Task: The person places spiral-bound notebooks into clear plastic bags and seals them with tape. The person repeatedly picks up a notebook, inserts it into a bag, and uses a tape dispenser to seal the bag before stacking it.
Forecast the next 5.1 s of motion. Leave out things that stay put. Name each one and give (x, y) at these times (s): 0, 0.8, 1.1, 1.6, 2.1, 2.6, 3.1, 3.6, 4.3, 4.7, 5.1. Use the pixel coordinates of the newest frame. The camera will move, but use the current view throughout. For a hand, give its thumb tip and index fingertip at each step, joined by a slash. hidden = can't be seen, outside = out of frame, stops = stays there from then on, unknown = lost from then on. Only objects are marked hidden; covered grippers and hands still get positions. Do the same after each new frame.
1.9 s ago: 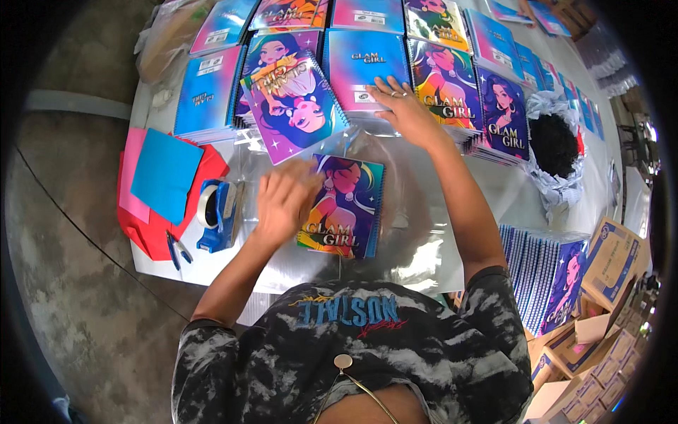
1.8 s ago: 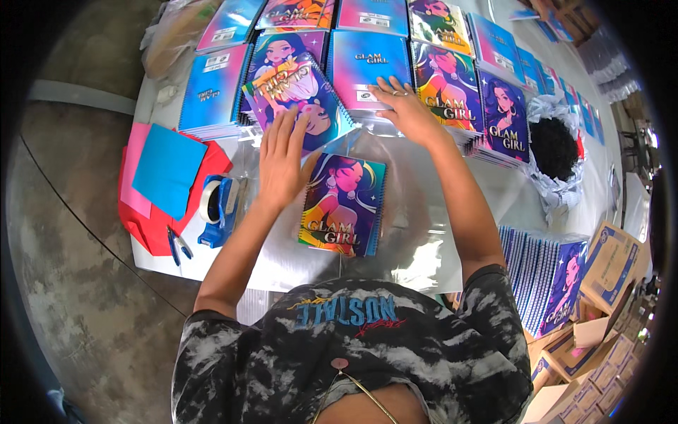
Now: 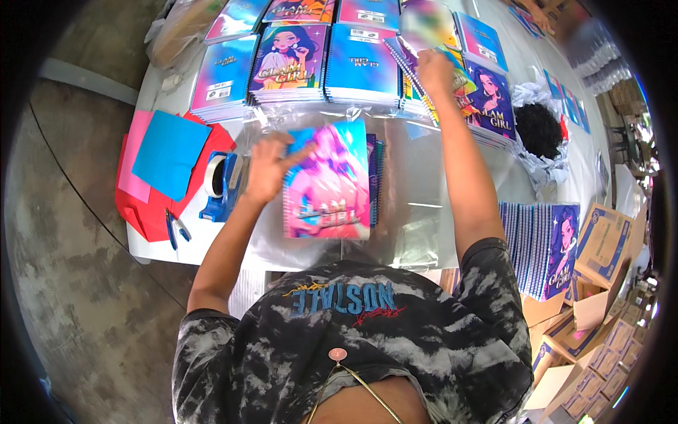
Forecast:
stack of spiral notebooks: (366, 185) (366, 185) (366, 185) (366, 185) (366, 185) (366, 185) (366, 185) (366, 185) (343, 180) (336, 185) (359, 195)
rainbow Glam Girl notebook: (429, 76) (339, 187) (342, 194) (342, 194) (342, 194) hidden hidden hidden hidden hidden hidden
blue-backed orange notebook: (237, 16) (237, 16) (233, 16) (232, 14) (230, 17) (301, 144) (317, 159) hidden hidden hidden hidden
orange Glam Girl notebook: (300, 8) (300, 8) (300, 8) (300, 8) (288, 2) (302, 144) (206, 124) (341, 200) hidden hidden hidden
blue and pink notebook: (369, 11) (369, 11) (369, 11) (361, 9) (407, 17) (534, 39) (355, 194) hidden hidden hidden hidden
blue-backed yellow notebook: (429, 21) (429, 21) (429, 21) (429, 21) (475, 23) (543, 39) (506, 71) (455, 115) (332, 192) (330, 195) (359, 197)
blue and pink notebook: (481, 40) (481, 40) (481, 40) (481, 40) (481, 40) (481, 40) (481, 40) (481, 40) (481, 40) (487, 43) (358, 116)
left hand: (282, 161)/(299, 145) (233, 53)/(214, 35) (245, 17)/(232, 9) (269, 4)/(260, 5) outside (263, 150)/(259, 144) (171, 174)/(169, 158) (318, 193)/(299, 194) (318, 212)/(291, 173) (317, 217)/(318, 179) (339, 154)/(317, 114)
right hand: (418, 55)/(418, 55) (377, 180)/(362, 181) (370, 30)/(370, 21) (373, 13)/(396, 6) (424, 22)/(442, 19) (550, 28)/(547, 20) (367, 172)/(342, 162) (467, 138)/(463, 111) (387, 166)/(397, 132) (505, 52)/(514, 56) (429, 126)/(432, 101)

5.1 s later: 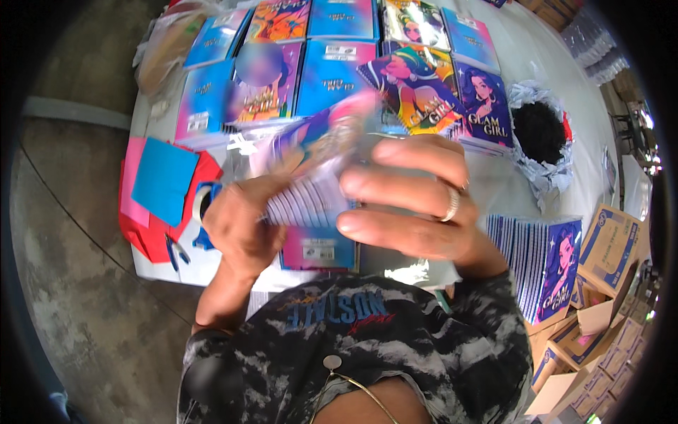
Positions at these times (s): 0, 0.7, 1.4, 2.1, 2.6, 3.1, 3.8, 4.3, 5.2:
stack of spiral notebooks: (320, 244) (322, 219) (321, 256) (324, 199) stops
clear plastic wrap: hidden (384, 190) (384, 190) (384, 190) (327, 213) (323, 208) (329, 207) (330, 206) (319, 212)
blue and pink notebook: (318, 159) (318, 220) hidden hidden hidden hidden hidden hidden hidden
left hand: (301, 200)/(271, 164) (303, 213)/(298, 206) (298, 281)/(258, 211) (309, 212)/(299, 216) (264, 188)/(250, 181) (230, 184)/(221, 183) (238, 185)/(233, 181) (247, 184)/(241, 186) (239, 185)/(233, 181)
right hand: (388, 173)/(386, 147) (336, 201)/(360, 185) (354, 288)/(396, 211) (342, 203)/(360, 217) (410, 207)/(418, 197) (413, 205)/(431, 195) (426, 198)/(426, 197) (418, 204)/(426, 200) (371, 211)/(377, 211)

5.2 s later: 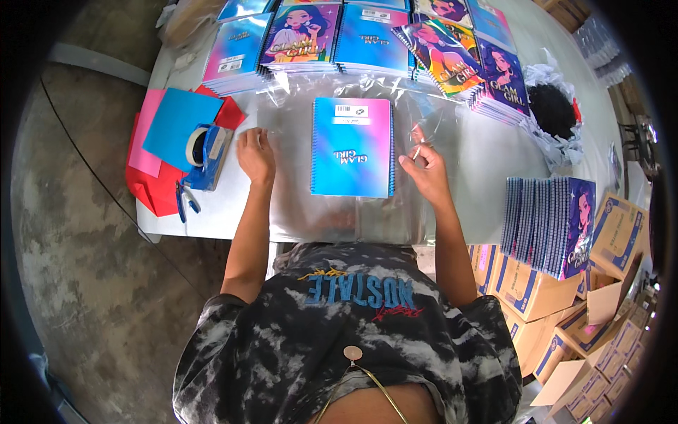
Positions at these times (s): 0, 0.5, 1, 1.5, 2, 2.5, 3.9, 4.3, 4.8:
stack of spiral notebooks: (352, 147) (352, 147) (353, 152) (354, 152) (352, 152) (358, 150) (354, 149) (348, 148) (356, 131)
clear plastic wrap: (350, 157) (355, 154) (359, 147) (355, 146) (358, 147) (349, 152) (357, 155) (361, 148) (367, 129)
left hand: (264, 131)/(258, 128) (310, 147)/(305, 154) (351, 160)/(359, 144) (368, 49)/(356, 43) (338, 142)/(329, 116) (346, 248)/(353, 228) (323, 143)/(296, 128) (294, 138)/(302, 129) (319, 148)/(310, 124)
right hand: (403, 157)/(409, 158) (407, 144)/(410, 150) (350, 152)/(355, 158) (349, 157)/(357, 159) (350, 152)/(351, 154) (351, 159)/(359, 165) (348, 164)/(356, 101) (371, 127)/(398, 95) (391, 113)/(402, 95)

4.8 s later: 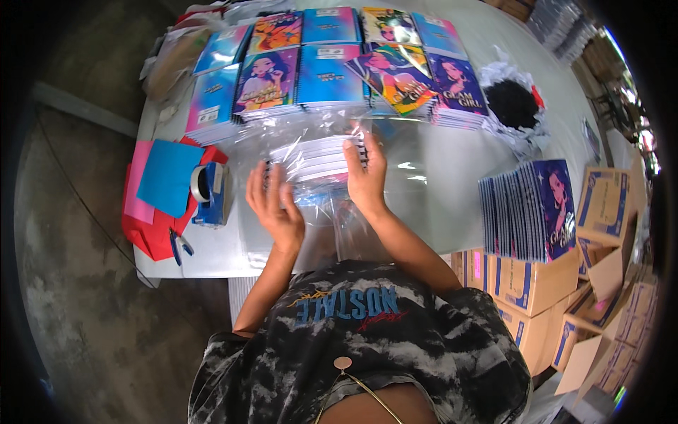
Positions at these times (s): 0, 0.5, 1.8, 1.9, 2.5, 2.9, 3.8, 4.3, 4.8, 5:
stack of spiral notebooks: (316, 164) (323, 161) (318, 164) (318, 166) (309, 167) (309, 163) (300, 180) (311, 167) (309, 173) (307, 171)
clear plastic wrap: (316, 161) (321, 152) (317, 170) (318, 171) (310, 170) (309, 168) (300, 180) (311, 165) stops
left hand: (286, 184)/(275, 164) (292, 129)/(240, 104) (194, 209)/(201, 209) (184, 220)/(191, 219) (316, 188)/(318, 211) (368, 228)/(370, 230) (185, 185)/(195, 152) (312, 186)/(306, 168) (267, 128)/(263, 99) (249, 104)/(252, 85)
right hand: (345, 143)/(354, 124) (323, 185)/(310, 163) (332, 182)/(330, 183) (331, 179)/(335, 181) (327, 179)/(320, 161) (288, 185)/(281, 123) (348, 261)/(333, 241) (341, 169)/(366, 140) (309, 192)/(299, 162) (314, 189)/(298, 165)

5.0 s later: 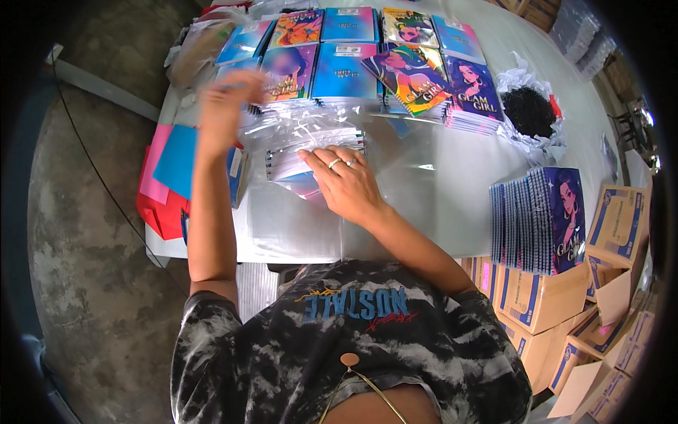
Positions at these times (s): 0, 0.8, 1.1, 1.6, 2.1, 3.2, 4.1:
stack of spiral notebooks: (316, 159) (314, 153) (316, 152) (312, 152) (318, 157) (569, 224) (579, 231)
clear plastic wrap: (316, 154) (314, 153) (316, 152) (312, 152) (318, 157) (569, 224) (579, 231)
left hand: (264, 90)/(269, 73) (210, 184)/(216, 191) (203, 213)/(210, 217) (329, 179)/(331, 200) (306, 194)/(285, 184) (536, 145)/(538, 147) (452, 140)/(453, 123)
right hand: (321, 177)/(308, 152) (333, 167)/(331, 170) (341, 163)/(340, 170) (336, 164)/(329, 165) (319, 173)/(303, 137) (561, 263)/(559, 249) (464, 266)/(457, 266)

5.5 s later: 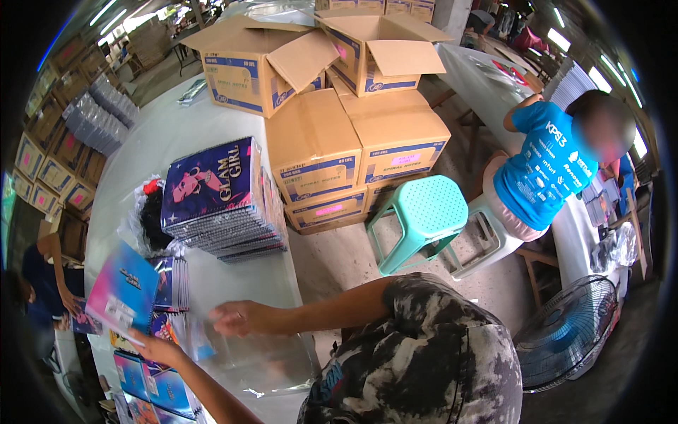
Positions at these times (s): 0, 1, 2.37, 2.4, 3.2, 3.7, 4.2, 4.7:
blue and pink notebook: (124, 289) (218, 319) (210, 420) (210, 420) hidden hidden hidden hidden
blue-backed rainbow notebook: hidden (141, 382) outside outside hidden hidden hidden hidden
purple Glam Girl notebook: outside outside outside outside (246, 414) hidden hidden hidden
rainbow Glam Girl notebook: hidden hidden (155, 370) (169, 375) (238, 382) (238, 382) hidden hidden
pink and blue Glam Girl notebook: outside outside outside outside outside (242, 415) (227, 409) (227, 409)
left hand: (131, 329)/(132, 329) (151, 407)/(148, 399) outside outside outside (223, 399)/(209, 402) outside outside
right hand: (218, 329)/(209, 323) (243, 297)/(233, 284) (188, 373)/(184, 371) (200, 375)/(196, 374) (239, 362)/(235, 362) (158, 371)/(156, 369) (150, 399)/(130, 373) (103, 364)/(99, 363)

